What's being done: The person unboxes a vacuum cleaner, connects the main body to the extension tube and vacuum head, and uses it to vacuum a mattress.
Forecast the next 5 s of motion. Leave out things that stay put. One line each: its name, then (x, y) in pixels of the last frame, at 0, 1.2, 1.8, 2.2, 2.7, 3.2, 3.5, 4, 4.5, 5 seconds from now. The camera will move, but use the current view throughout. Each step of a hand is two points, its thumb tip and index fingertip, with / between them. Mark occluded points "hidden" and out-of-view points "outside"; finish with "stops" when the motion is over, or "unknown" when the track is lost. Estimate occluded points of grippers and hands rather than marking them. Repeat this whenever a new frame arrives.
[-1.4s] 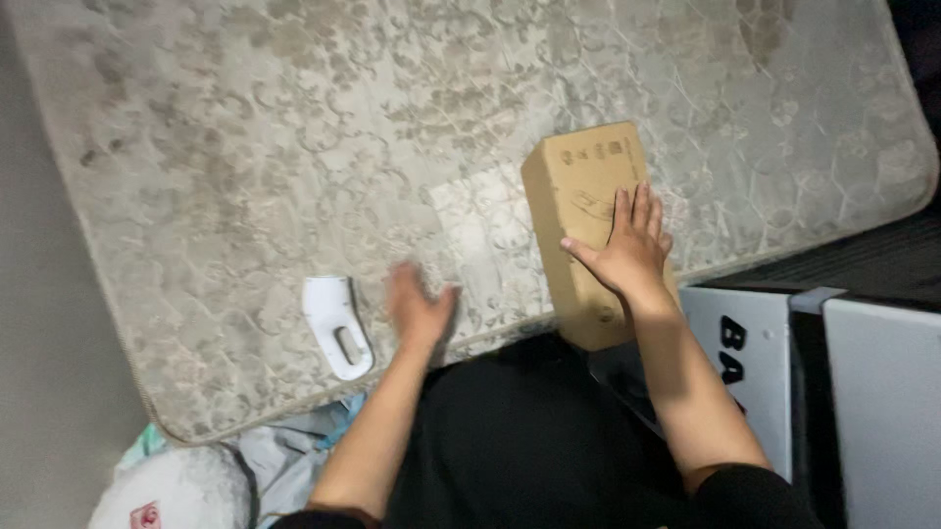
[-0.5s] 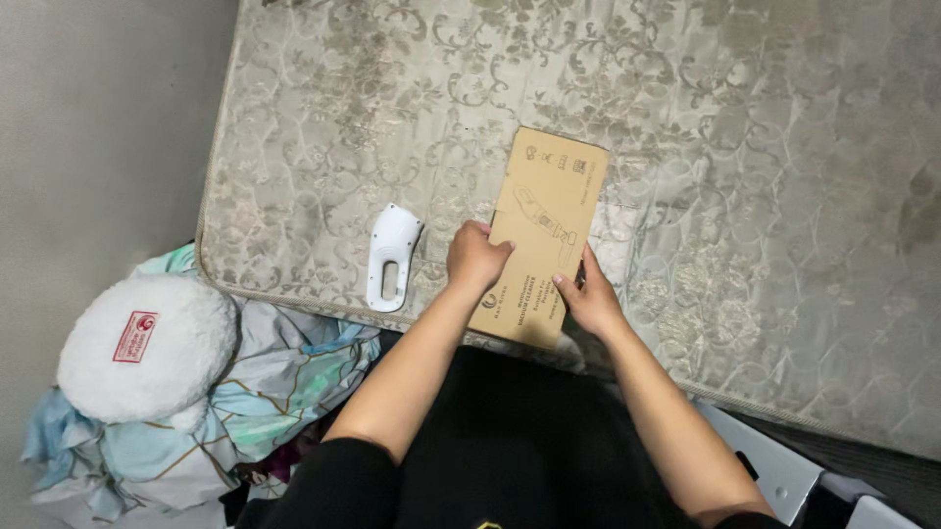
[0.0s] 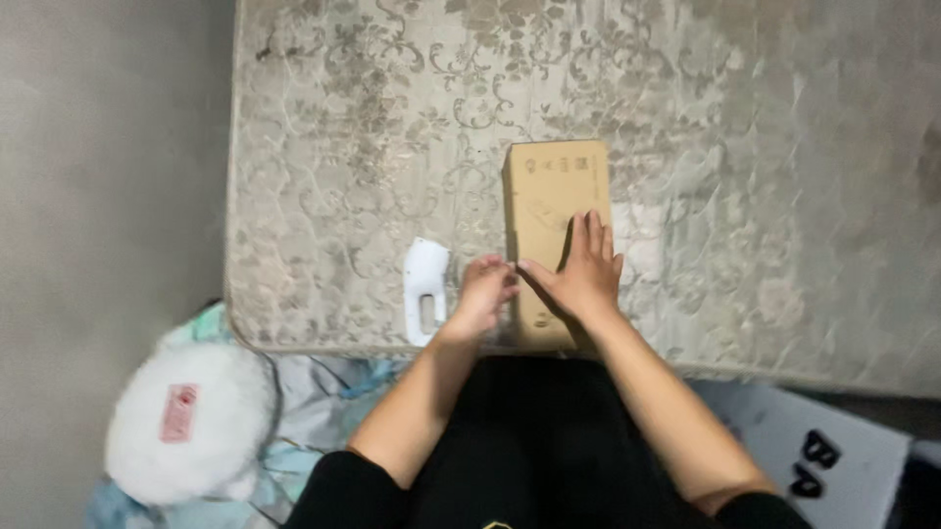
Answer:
brown cardboard box: (559, 242) (565, 238) (569, 247) (578, 246) (572, 245) (568, 243) (589, 254) (579, 263) (589, 274) (580, 280)
left hand: (508, 268)/(498, 261) (550, 255)/(545, 249) (568, 259)/(519, 223) (578, 260)/(523, 221) (589, 261)/(527, 216) (584, 263)/(532, 212) (555, 207)/(515, 143) (541, 199)/(544, 171) (535, 196)/(531, 189) (514, 201)/(515, 189)
right hand: (526, 268)/(584, 218) (529, 308)/(577, 243) (579, 293)/(608, 222) (594, 284)/(616, 234) (602, 278)/(618, 241) (596, 253)/(613, 212) (595, 254)/(595, 250) (587, 274)/(587, 254) (581, 296)/(583, 265) (603, 357)/(624, 330)

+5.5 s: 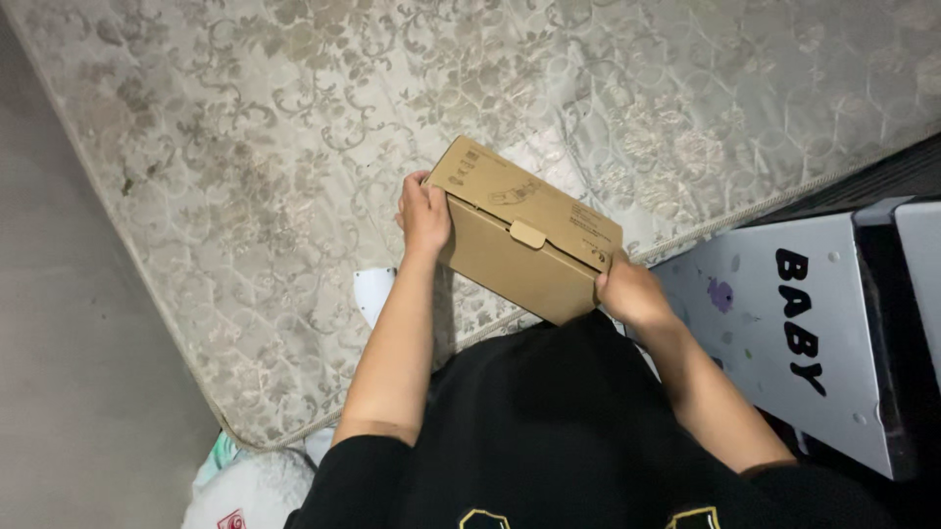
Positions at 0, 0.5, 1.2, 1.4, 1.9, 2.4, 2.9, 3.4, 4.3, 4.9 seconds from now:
brown cardboard box: (522, 231) (540, 217) (523, 220) (527, 222) (531, 187) (509, 203) (526, 228) (510, 237) (491, 231) (480, 234)
left hand: (435, 182)/(425, 170) (434, 250)/(432, 228) (616, 270)/(645, 177) (613, 262)/(639, 176) (553, 196)/(531, 151) (500, 191)/(499, 182) (486, 191)/(461, 166) (503, 287)/(473, 210) (498, 262)/(477, 223) (450, 302)/(447, 307)
right hand: (602, 277)/(616, 260) (654, 241)/(661, 213) (626, 249)/(634, 232) (617, 252)/(618, 233) (604, 221)/(626, 200) (594, 230)/(610, 217) (616, 250)/(610, 231) (627, 218)/(617, 217) (535, 245)/(558, 215) (562, 192)/(595, 126)

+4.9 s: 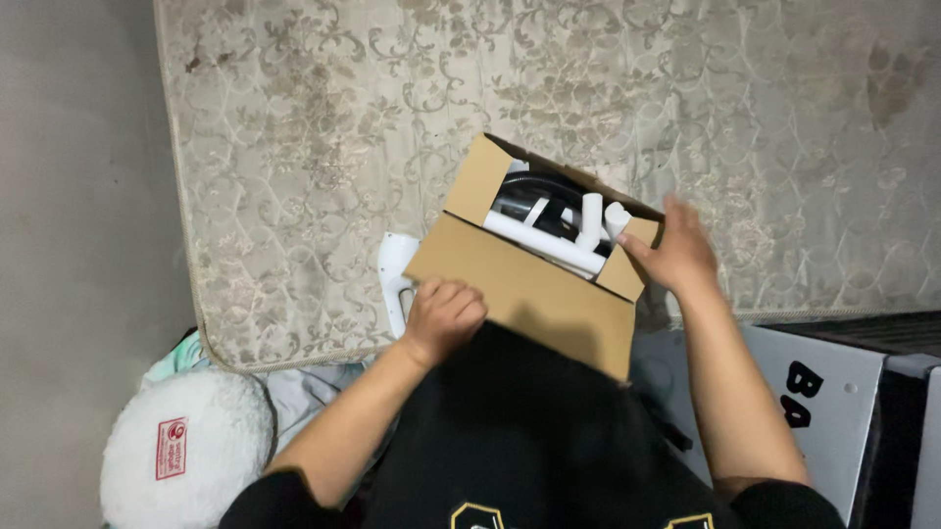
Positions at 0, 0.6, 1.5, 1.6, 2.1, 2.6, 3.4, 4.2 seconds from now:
brown cardboard box: (541, 253) (576, 234) (673, 259) (680, 261) (680, 252) stops
white vacuum motor body with handle: (396, 276) (396, 276) (396, 276) (396, 276) (406, 273) (452, 258) (464, 257) (475, 291)
translucent gray dust cup: (526, 206) (526, 206) (526, 206) (526, 206) (526, 206) (526, 206) (625, 208) (665, 308)
white extension tube: (544, 242) (544, 242) (544, 242) (668, 251) (671, 237) (671, 256) (634, 237) (634, 237)
left hand: (482, 305)/(478, 309) (495, 285)/(495, 255) (539, 222)/(546, 241) (536, 224)/(527, 242) (427, 285)/(391, 281) (464, 275)/(443, 257) (471, 282)/(439, 262) (457, 334)/(465, 267)
right hand: (617, 239)/(672, 189) (699, 274)/(699, 265) (771, 240)/(819, 205) (695, 248)/(699, 227) (668, 241)/(673, 217) (654, 260)/(655, 234) (637, 244)/(642, 195) (706, 329)/(703, 247)

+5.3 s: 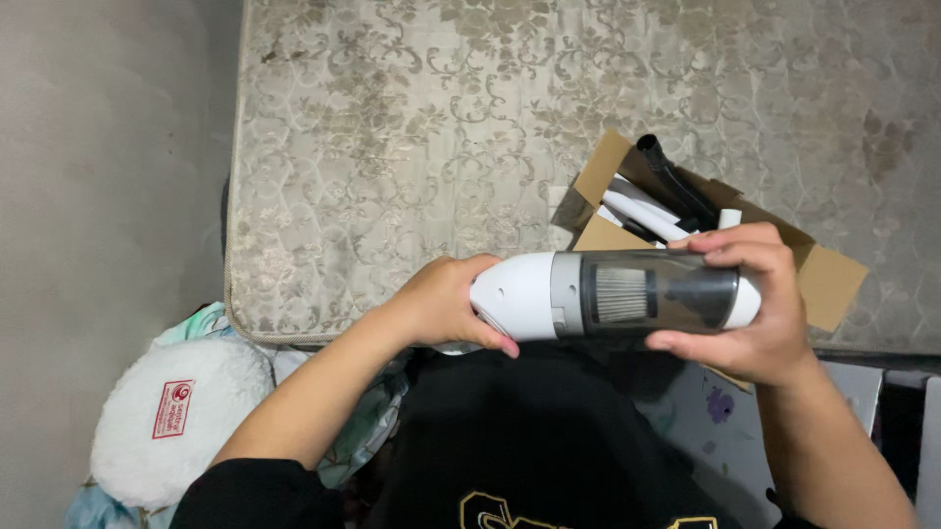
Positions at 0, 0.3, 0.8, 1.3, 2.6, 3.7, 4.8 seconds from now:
white vacuum motor body with handle: (515, 297) (524, 299) hidden hidden hidden (431, 332) hidden
translucent gray dust cup: (654, 292) (655, 281) (573, 303) (555, 285) (491, 288) (479, 250) hidden
white extension tube: (647, 219) (647, 219) (647, 219) (685, 233) (728, 243) (594, 81) (631, 227)
left hand: (509, 356)/(512, 276) (521, 353)/(521, 283) (567, 326)/(574, 257) (574, 322)/(555, 252) (488, 331)/(483, 256) (483, 296)/(475, 231) (534, 270)/(540, 217)
right hand: (654, 342)/(715, 261) (648, 324)/(716, 223) (540, 334)/(594, 252) (692, 245)/(707, 225) (636, 277)/(634, 237) (529, 114)/(545, 123) (538, 260)/(540, 239)

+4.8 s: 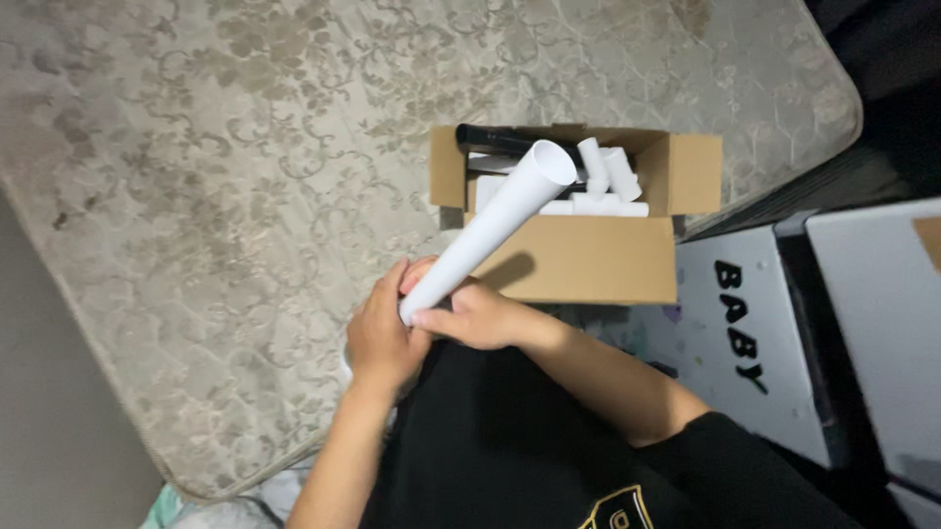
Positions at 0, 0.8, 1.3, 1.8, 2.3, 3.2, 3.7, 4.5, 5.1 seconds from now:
white vacuum motor body with handle: hidden (278, 324) (301, 333) (291, 348) (288, 340) (331, 291) (332, 289) (315, 323) (295, 365)
translucent gray dust cup: hidden (298, 316) (351, 305) (323, 325) (325, 337) (353, 308) (367, 292) (356, 321) (349, 363)
white extension tube: (485, 235) (430, 237) (453, 220) (420, 241) (445, 279) (455, 214) (490, 209) (484, 236) (493, 301)
white extension tube: (497, 165) (558, 177) (524, 155) (532, 187) (519, 184) stops
white T-shaped nozzle with angled neck: (595, 188) (595, 188) (595, 188) (595, 188) (588, 188) (560, 179) (530, 203) stops
white vacuum brush head: (622, 173) (622, 173) (622, 173) (622, 173) hidden hidden (592, 195) (596, 194) (642, 248)
left hand: (427, 314)/(402, 263) (373, 283)/(366, 262) (455, 238)/(446, 224) (445, 262)/(413, 246) (457, 320)/(434, 305) (443, 276)/(426, 263) (481, 271)/(464, 262) (481, 277)/(463, 265) (503, 323)/(486, 309)
right hand: (420, 309)/(414, 285) (503, 183)/(500, 179) (527, 174)/(522, 154) (491, 223)/(491, 192) (582, 191)/(600, 176) (567, 182)/(575, 161) (585, 202)/(586, 177) (595, 226)/(587, 186) (634, 286)/(593, 229)

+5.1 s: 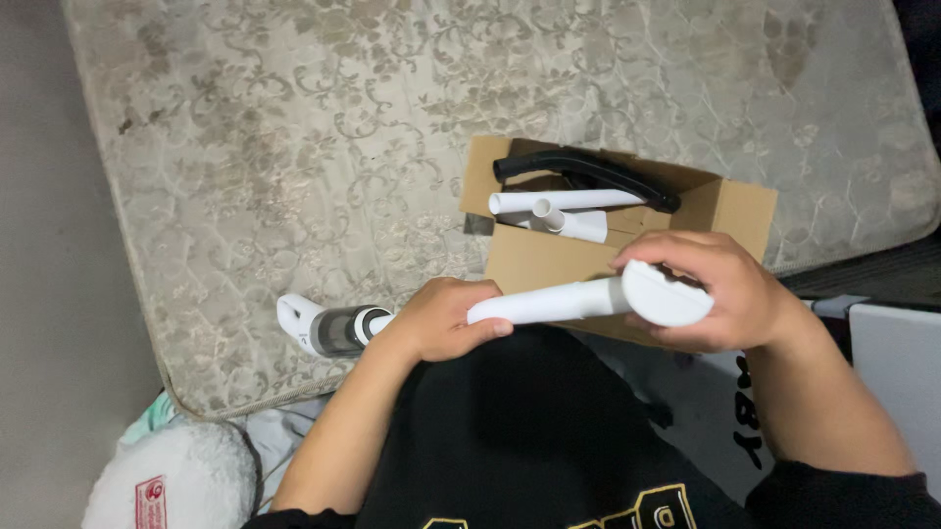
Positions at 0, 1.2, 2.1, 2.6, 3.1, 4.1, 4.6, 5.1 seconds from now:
brown cardboard box: (606, 235) (606, 235) (605, 238) (599, 230) (620, 203) (690, 210) stops
white vacuum motor body with handle: (300, 320) (255, 342) (460, 335) (453, 330) (445, 332) (491, 333) (504, 374) (505, 380)
translucent gray dust cup: (350, 331) (303, 343) (382, 308) (396, 314) (352, 325) (411, 269) (436, 286) (440, 292)
white extension tube: (500, 310) (456, 295) (155, 176) (167, 194) (69, 256) (203, 161) (255, 132) (251, 129)
white vacuum brush head: (662, 294) (591, 249) hidden hidden outside outside (62, 11) (52, 45)
left hand: (505, 330)/(493, 312) (455, 336)/(441, 306) (288, 225)/(307, 238) (323, 250)/(334, 262) (210, 278)/(254, 273) (242, 173)/(288, 182) (267, 116)/(297, 147) (263, 119)/(298, 142)
right hand: (643, 329)/(617, 263) (584, 281)/(579, 235) (613, 276)/(638, 238) (580, 210)/(586, 188) (634, 251)/(647, 236) (519, 360)/(521, 335) (518, 400)/(526, 363) (523, 402)/(526, 381)

